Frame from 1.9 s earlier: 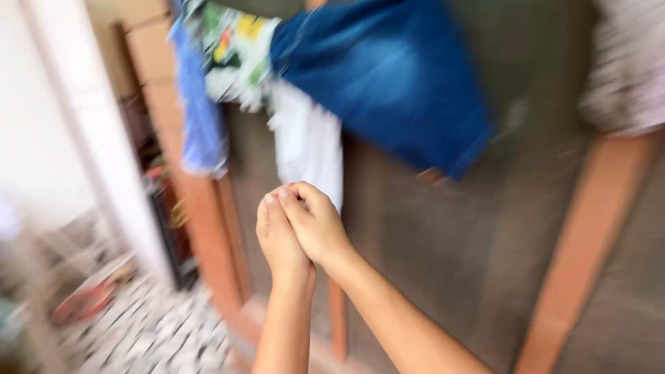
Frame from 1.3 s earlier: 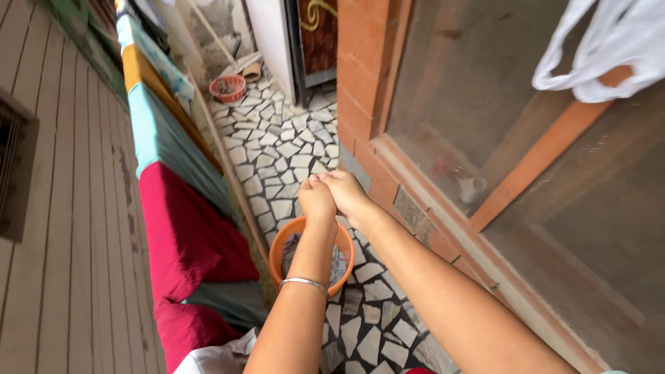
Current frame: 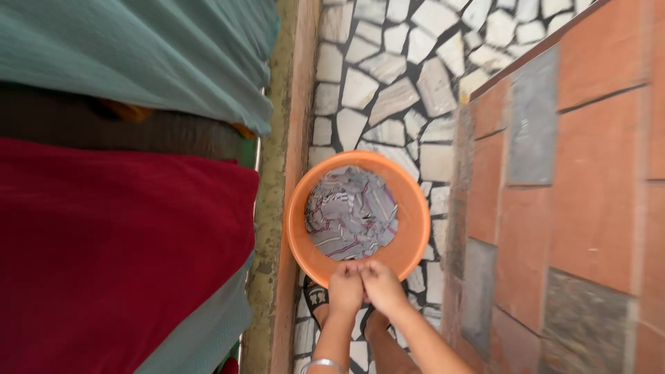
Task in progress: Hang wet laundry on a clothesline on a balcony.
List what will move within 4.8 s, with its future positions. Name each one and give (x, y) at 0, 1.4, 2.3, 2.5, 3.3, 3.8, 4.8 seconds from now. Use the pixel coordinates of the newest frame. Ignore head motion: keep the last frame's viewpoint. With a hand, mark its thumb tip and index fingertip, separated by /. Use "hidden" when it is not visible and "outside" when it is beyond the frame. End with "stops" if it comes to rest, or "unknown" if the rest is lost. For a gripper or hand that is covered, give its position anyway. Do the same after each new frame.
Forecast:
gray sport sock: (338, 202) (412, 187) hidden hidden hidden hidden hidden
left hand: (353, 267)/(358, 269) (391, 168)/(393, 166) unknown
right hand: (361, 266)/(357, 272) (417, 169)/(425, 147) unknown

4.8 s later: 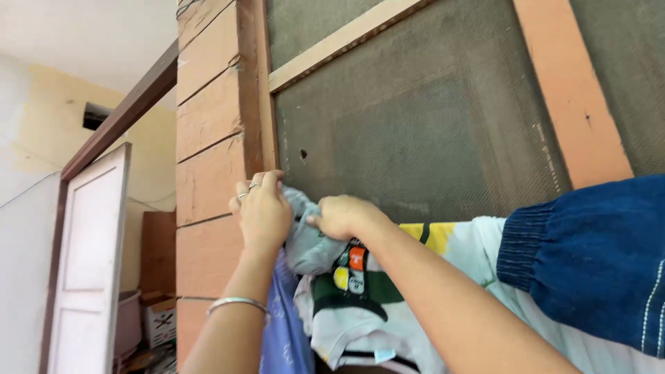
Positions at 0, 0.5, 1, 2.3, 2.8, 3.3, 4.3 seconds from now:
gray sport sock: (310, 241) (309, 223) hidden hidden hidden hidden hidden
left hand: (280, 191)/(284, 180) (241, 309)/(271, 303) outside unknown
right hand: (302, 226)/(320, 220) (255, 302)/(249, 317) outside unknown

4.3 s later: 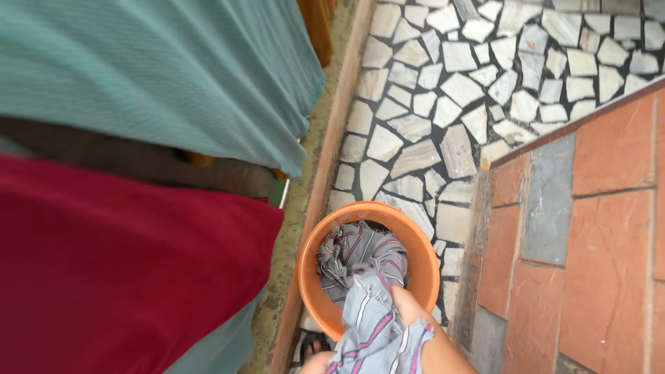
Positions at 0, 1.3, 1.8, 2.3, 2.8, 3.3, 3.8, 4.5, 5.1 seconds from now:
right hand: (379, 287)/(367, 297) outside unknown

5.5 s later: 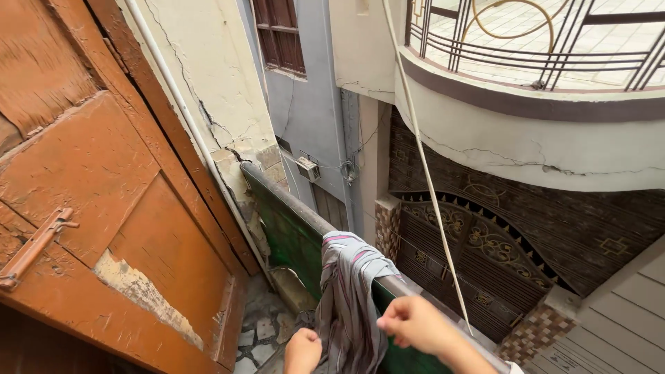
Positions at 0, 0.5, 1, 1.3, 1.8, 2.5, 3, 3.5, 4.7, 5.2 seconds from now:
gray cloth with pink and white stripes: (348, 291) (352, 296) (348, 304) (349, 327) outside (379, 300) (363, 249) (377, 279) (293, 219) (270, 182)
brown wooden door: (104, 213) (104, 213) (104, 213) (104, 213) (104, 213) (104, 213) (104, 213) (198, 139) (92, 157) (92, 157)
left hand: (315, 342)/(311, 341) (347, 301)/(343, 290) (367, 289)/(358, 287) (369, 296)/(362, 299) (408, 355)/(411, 351) (320, 217)/(313, 215) (327, 178)/(304, 156) (292, 225)/(276, 222) (287, 232)/(284, 227) (244, 173)/(242, 177)
right hand: (382, 317)/(390, 323) (365, 316)/(370, 312) outside outside outside (446, 329)/(445, 316) (456, 293)/(476, 284) (518, 299)/(534, 289) (299, 206)/(295, 201) (275, 142)/(277, 144)

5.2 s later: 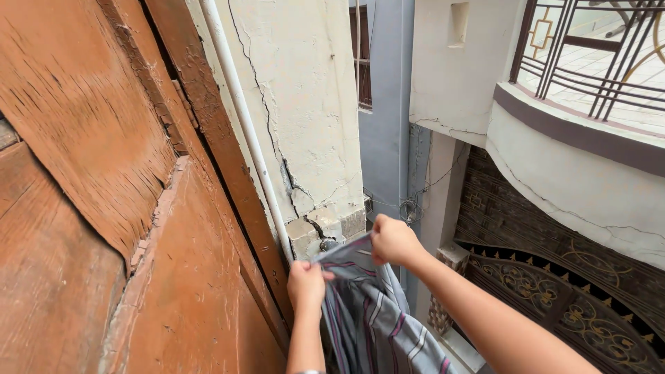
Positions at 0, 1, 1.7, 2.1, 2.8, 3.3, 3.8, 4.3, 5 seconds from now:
gray cloth with pink and white stripes: (366, 306) (377, 343) outside outside outside outside stops
brown wooden door: (125, 229) (125, 229) (254, 214) (266, 297) stops
left hand: (319, 265)/(316, 270) (400, 361)/(380, 334) outside outside unknown
right hand: (374, 232)/(376, 232) (407, 365)/(418, 330) outside outside unknown

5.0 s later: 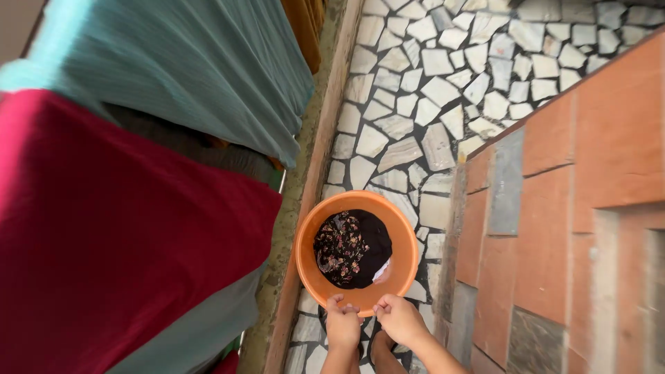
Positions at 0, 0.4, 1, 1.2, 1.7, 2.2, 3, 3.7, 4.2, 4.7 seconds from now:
black floral garment: (339, 247) (339, 247) (335, 232) (339, 223) (355, 356) outside hidden hidden hidden hidden
left hand: (349, 306)/(345, 296) (337, 271)/(338, 267) (334, 265)/(329, 256) (343, 252)/(326, 228) (344, 350)/(325, 298) outside unknown
right hand: (375, 307)/(379, 310) (349, 265)/(349, 266) (347, 260)/(345, 252) (357, 241)/(346, 239) (350, 315)/(323, 323) outside unknown

